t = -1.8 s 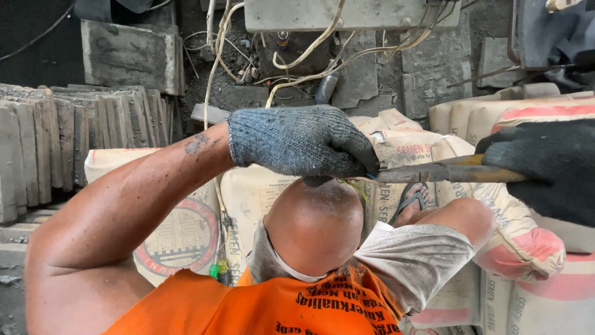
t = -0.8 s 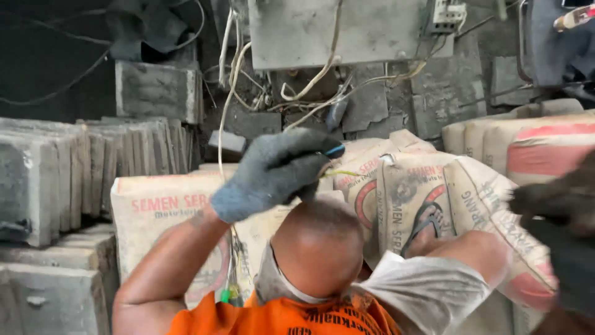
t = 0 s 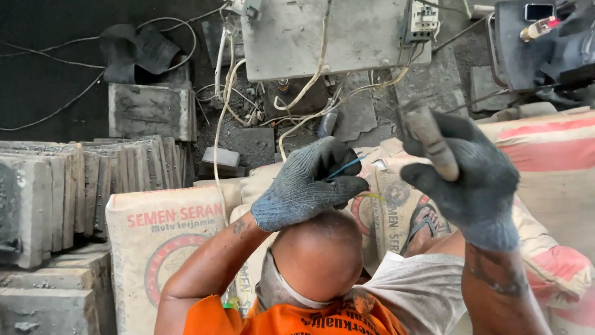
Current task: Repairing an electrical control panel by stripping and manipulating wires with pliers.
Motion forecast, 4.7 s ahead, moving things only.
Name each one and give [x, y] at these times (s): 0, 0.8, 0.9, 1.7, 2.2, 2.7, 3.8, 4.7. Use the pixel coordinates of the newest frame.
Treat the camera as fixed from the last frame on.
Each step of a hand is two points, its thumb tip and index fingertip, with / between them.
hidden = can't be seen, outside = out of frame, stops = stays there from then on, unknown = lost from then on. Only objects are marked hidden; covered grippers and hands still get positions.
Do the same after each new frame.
yellow-handled pliers: [431, 141] [426, 106] [466, 101] outside outside outside outside hidden
white cable with blue, brown and yellow wires: [346, 177] [384, 163] [369, 127] [544, 196] [592, 166] [573, 176] [502, 200] outside
left hand: [365, 181]/[345, 174] [396, 162]/[385, 164] [379, 143]/[368, 150] [527, 168]/[518, 174] [568, 149]/[563, 130] [562, 165]/[551, 133] [487, 158]/[474, 146] outside
right hand: [400, 164]/[411, 143] [397, 134]/[403, 134] [439, 141]/[436, 129] outside outside outside outside unknown

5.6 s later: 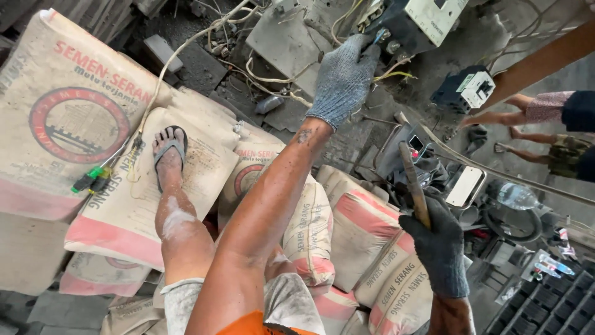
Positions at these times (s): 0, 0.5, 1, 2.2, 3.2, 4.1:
yellow-handled pliers: [414, 184] [412, 188] [410, 190] [423, 185] [461, 149] [451, 55]
white cable with blue, brown and yellow wires: [375, 78] [369, 75] [370, 78] [373, 80] [376, 83] [305, 96]
left hand: [370, 51]/[374, 47] [376, 49]/[383, 53] [375, 46]/[381, 53] [381, 52]/[389, 54] [371, 60]/[368, 66] [373, 60]/[379, 44]
right hand: [402, 220]/[408, 202] [403, 223]/[407, 200] [400, 226]/[402, 207] [408, 222]/[415, 202] [460, 178]/[468, 158] [498, 92]/[495, 62]

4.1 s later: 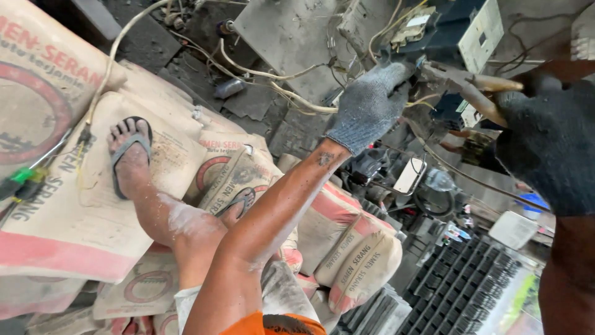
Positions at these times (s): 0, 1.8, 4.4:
white cable with blue, brown and yellow wires: [327, 110] [319, 97] [325, 96]
right hand: [508, 126]/[510, 101] [545, 130]/[541, 103] unknown

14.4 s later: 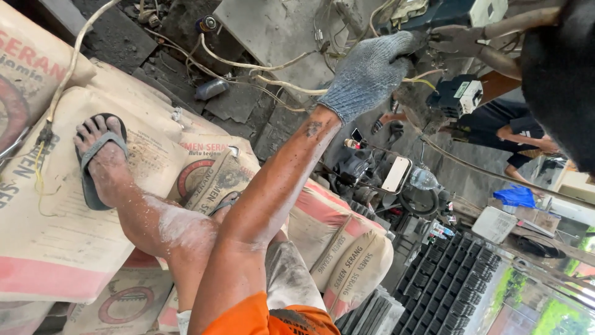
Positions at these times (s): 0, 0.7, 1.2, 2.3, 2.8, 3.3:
yellow-handled pliers: hidden hidden [464, 49] [420, 136] [407, 131] [411, 128]
white cable with blue, brown and yellow wires: [318, 92] [316, 92] [305, 90] [411, 89] stops
left hand: [405, 55]/[415, 33] [404, 57]/[417, 41] [393, 55]/[397, 50] [411, 91]/[407, 79] [415, 89]/[403, 83] [416, 90]/[414, 80]

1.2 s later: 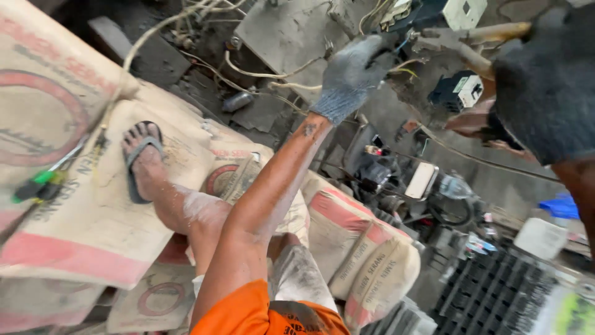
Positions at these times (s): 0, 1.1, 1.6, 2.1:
yellow-handled pliers: [462, 45] [420, 125] [408, 121] [410, 117]
white cable with blue, brown and yellow wires: [312, 87] [403, 79] stops
left hand: [388, 52]/[393, 47] [403, 81]/[399, 70] [406, 78]/[395, 75] [407, 80]/[406, 72]
right hand: [554, 58]/[559, 54] [398, 168]/[397, 147] [390, 161]/[391, 141] [392, 159]/[392, 156]

